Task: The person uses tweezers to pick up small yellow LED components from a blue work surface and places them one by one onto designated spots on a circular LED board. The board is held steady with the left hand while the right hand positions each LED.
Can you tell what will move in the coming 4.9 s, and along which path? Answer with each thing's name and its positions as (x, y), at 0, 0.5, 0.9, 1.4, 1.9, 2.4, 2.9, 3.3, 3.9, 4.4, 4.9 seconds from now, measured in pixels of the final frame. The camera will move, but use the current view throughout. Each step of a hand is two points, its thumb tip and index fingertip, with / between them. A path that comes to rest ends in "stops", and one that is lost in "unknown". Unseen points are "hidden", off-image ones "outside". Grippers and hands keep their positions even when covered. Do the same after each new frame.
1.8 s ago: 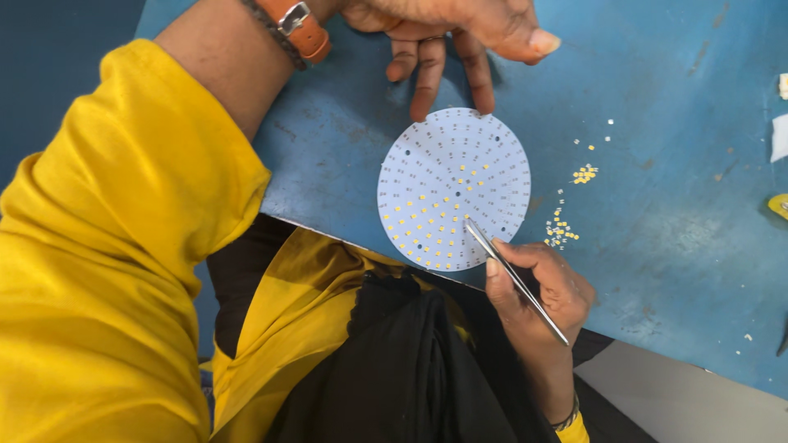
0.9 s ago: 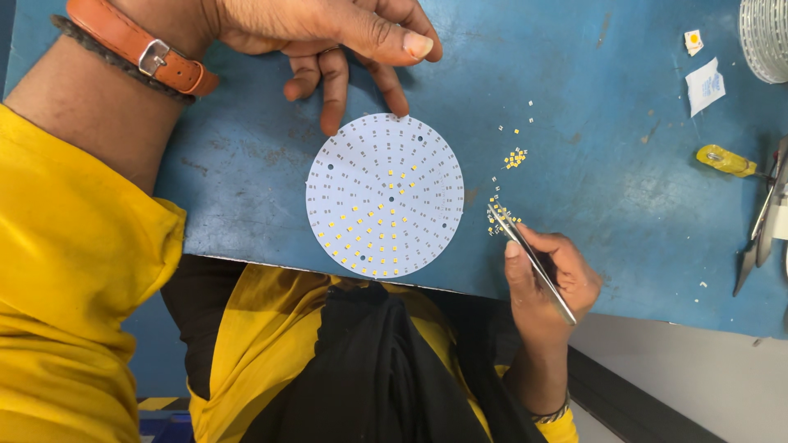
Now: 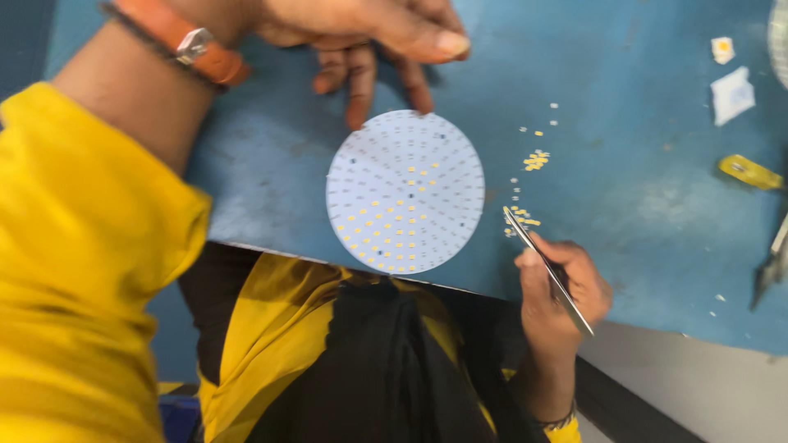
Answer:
metal tweezers: (550, 273) (456, 298) (495, 290) (556, 274) (554, 272) (504, 268) (495, 241) (489, 244) (574, 291) (573, 262) (591, 264)
small yellow LED chip: (506, 209) (421, 229) (417, 228) hidden hidden hidden hidden hidden hidden hidden hidden
small yellow LED chip: hidden hidden hidden hidden (517, 213) (434, 225) (420, 208) (416, 213) hidden hidden hidden
left hand: (453, 51)/(450, 41) (444, 52)/(435, 35) (440, 48)/(444, 43) (435, 52)/(440, 54) (436, 50)/(438, 52) (437, 37)/(428, 37) (431, 45)/(432, 46) (431, 51)/(433, 48) (431, 58)/(441, 50) (434, 62)/(443, 63) (427, 62)/(436, 62)
right hand: (525, 246)/(533, 239) (435, 270)/(450, 266) (475, 265)/(489, 258) (534, 247)/(546, 240) (532, 247)/(543, 240) (474, 262)/(481, 242) (467, 241)/(469, 215) (458, 243)/(461, 218) (542, 267)/(553, 255) (547, 240)/(558, 230) (572, 245)/(572, 240)

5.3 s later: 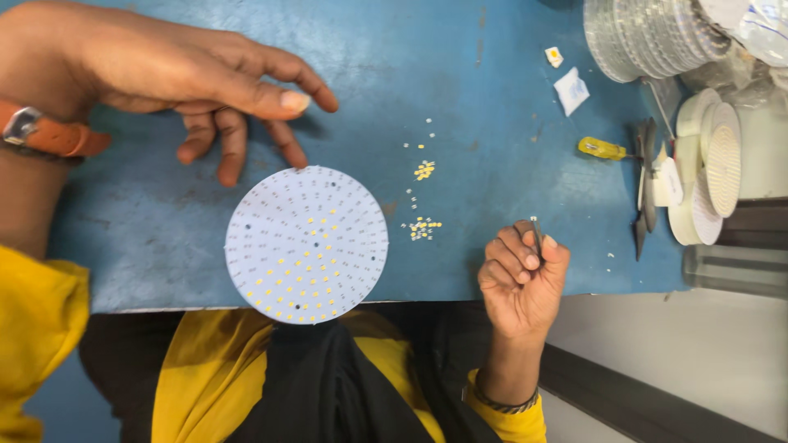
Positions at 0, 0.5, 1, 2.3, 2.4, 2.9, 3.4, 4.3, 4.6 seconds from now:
metal tweezers: (538, 241) (421, 259) (424, 263) (476, 254) (473, 258) (426, 291) (421, 298) (486, 267) (478, 266)
small yellow LED chip: (534, 219) (349, 240) hidden hidden hidden hidden hidden hidden hidden
small yellow LED chip: hidden hidden hidden (420, 221) (412, 228) (353, 266) stops
left hand: (295, 110)/(319, 103) (292, 95)/(310, 82) (292, 101)/(308, 81) (292, 109)/(314, 94) (292, 108)/(315, 99) (300, 106)/(308, 94) (301, 110)/(310, 91) (299, 119)/(318, 102) (296, 118)/(317, 105)
right hand: (550, 241)/(537, 248) (395, 256)/(398, 242) (396, 264)/(401, 243) (450, 243)/(456, 230) (449, 247)/(452, 236) (397, 283)/(402, 268) (393, 292)/(402, 277) (464, 251)/(472, 243) (456, 254)/(464, 242)

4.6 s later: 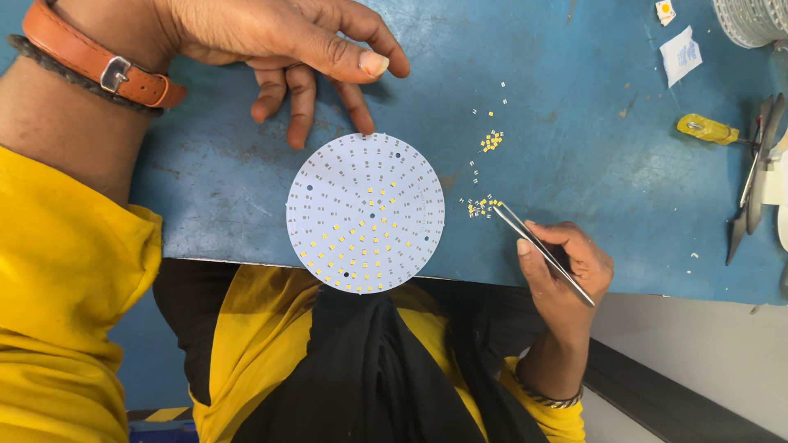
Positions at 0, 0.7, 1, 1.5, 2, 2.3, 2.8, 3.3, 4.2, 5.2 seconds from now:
metal tweezers: (545, 255) (545, 255) (543, 264) (514, 264) (517, 266) (557, 247) (547, 246) (547, 246) (482, 267) (539, 249)
small yellow LED chip: hidden (490, 209) (482, 220) (439, 237) hidden hidden hidden hidden hidden hidden
small yellow LED chip: hidden hidden hidden hidden hidden (492, 202) (492, 202) (492, 202) (412, 234) (408, 236)
right hand: (521, 238)/(532, 226) (519, 245)/(529, 229) (516, 248)/(525, 240) (481, 257)/(488, 244) (486, 264)/(495, 245) (529, 231)/(539, 221) (518, 234)/(530, 217) (517, 237)/(530, 220) (448, 260)/(456, 243) (510, 238)/(523, 222)

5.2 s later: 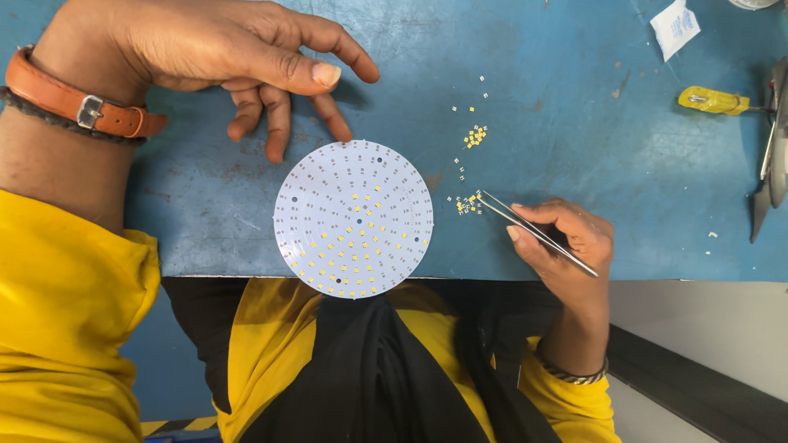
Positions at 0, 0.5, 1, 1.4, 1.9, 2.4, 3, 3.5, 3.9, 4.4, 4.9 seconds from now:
metal tweezers: (539, 235) (536, 235) (480, 272) (477, 275) (543, 241) (537, 250) (452, 289) (453, 291) (521, 261) (522, 259) (420, 256)
small yellow LED chip: hidden (475, 199) (409, 244) (408, 246) hidden hidden hidden hidden hidden hidden hidden
small yellow LED chip: hidden hidden hidden hidden (481, 200) (469, 213) (388, 244) (388, 242) hidden hidden hidden
small yellow LED chip: hidden hidden hidden hidden hidden hidden hidden hidden hidden (466, 209) (345, 214)
left hand: (327, 91)/(361, 69) (326, 93)/(360, 72) (322, 78)/(353, 57) (319, 80)/(353, 61) (333, 86)/(366, 66) (329, 91)/(363, 71) (322, 79)/(352, 64) (323, 79)/(355, 58) (327, 91)/(360, 63) (326, 87)/(362, 67) (309, 70)/(342, 54)
right hand: (509, 226)/(521, 209) (506, 231)/(517, 211) (447, 267)/(456, 252) (445, 271)/(453, 255) (513, 227)/(523, 214) (505, 238)/(511, 223) (422, 273)/(434, 262) (427, 276)/(440, 262) (496, 243)/(507, 231) (498, 239)/(506, 229) (383, 247)/(398, 232)

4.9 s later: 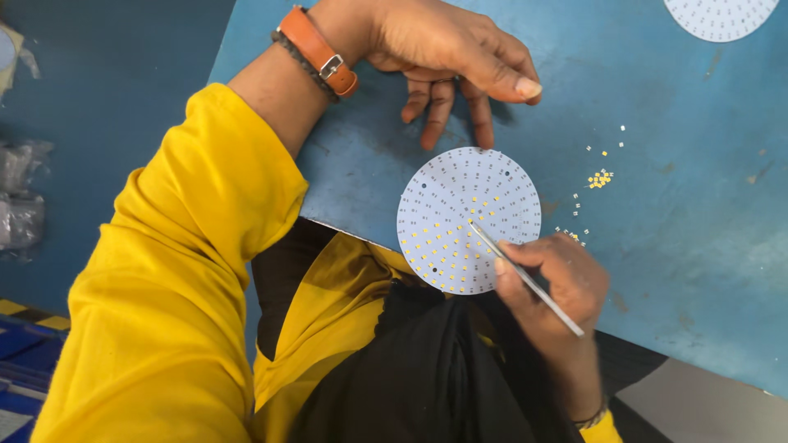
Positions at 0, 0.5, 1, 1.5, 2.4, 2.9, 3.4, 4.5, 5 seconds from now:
metal tweezers: (527, 279) (523, 263) (610, 338) (611, 309) (612, 312) (681, 301) (586, 287) (520, 273) (605, 307)
small yellow LED chip: hidden hidden hidden hidden (563, 251) (677, 277) (527, 231) (482, 212) hidden
left hand: (528, 99)/(521, 94) (523, 100)/(516, 85) (521, 106)/(518, 99) (520, 114)/(529, 109) (518, 114)/(525, 107) (526, 108)/(535, 107) (536, 108)/(538, 95) (535, 109)/(538, 102) (535, 118)/(542, 110)
right hand: (495, 260)/(512, 252) (487, 255)/(502, 238) (580, 309)/(593, 300) (590, 281)/(600, 274) (585, 290)/(596, 278) (697, 304)/(675, 308) (568, 267)/(567, 260) (495, 252)/(511, 246) (587, 280)/(600, 274)

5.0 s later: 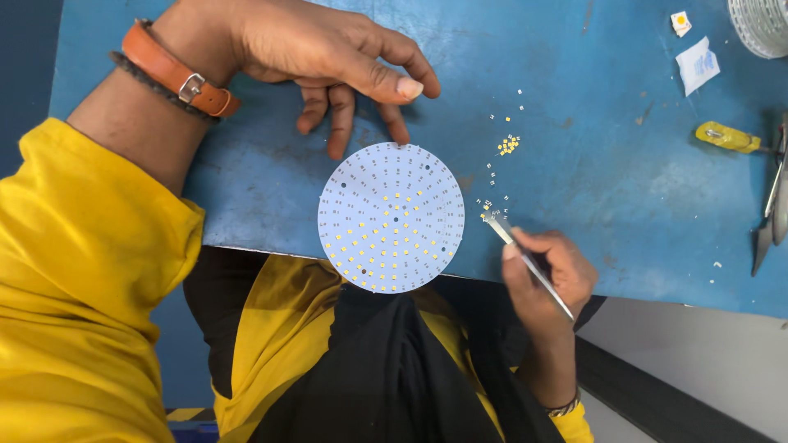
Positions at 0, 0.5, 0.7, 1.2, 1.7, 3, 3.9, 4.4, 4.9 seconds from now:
metal tweezers: (531, 268) (525, 266) (539, 269) (521, 269) (442, 253) (560, 262) (539, 260) (442, 242) (439, 221)
small yellow LED chip: hidden hidden (469, 217) (471, 220) (383, 202) hidden hidden hidden hidden
small yellow LED chip: hidden hidden (478, 220) (478, 220) (478, 220) (478, 220) (473, 223) (367, 221) (363, 218)
left hand: (409, 100)/(428, 85) (406, 100)/(425, 85) (404, 99)/(424, 85) (404, 98)/(424, 83) (402, 88)/(417, 76) (403, 94)/(410, 63) (401, 94)/(412, 66) (381, 94)/(399, 76) (375, 99)/(401, 70)
right hand: (510, 246)/(521, 237) (502, 244)/(515, 236) (515, 245)/(524, 238) (495, 255)/(506, 240) (413, 242)/(422, 228) (525, 248)/(536, 237) (509, 245)/(514, 235) (406, 244)/(407, 221) (413, 235)/(401, 209)

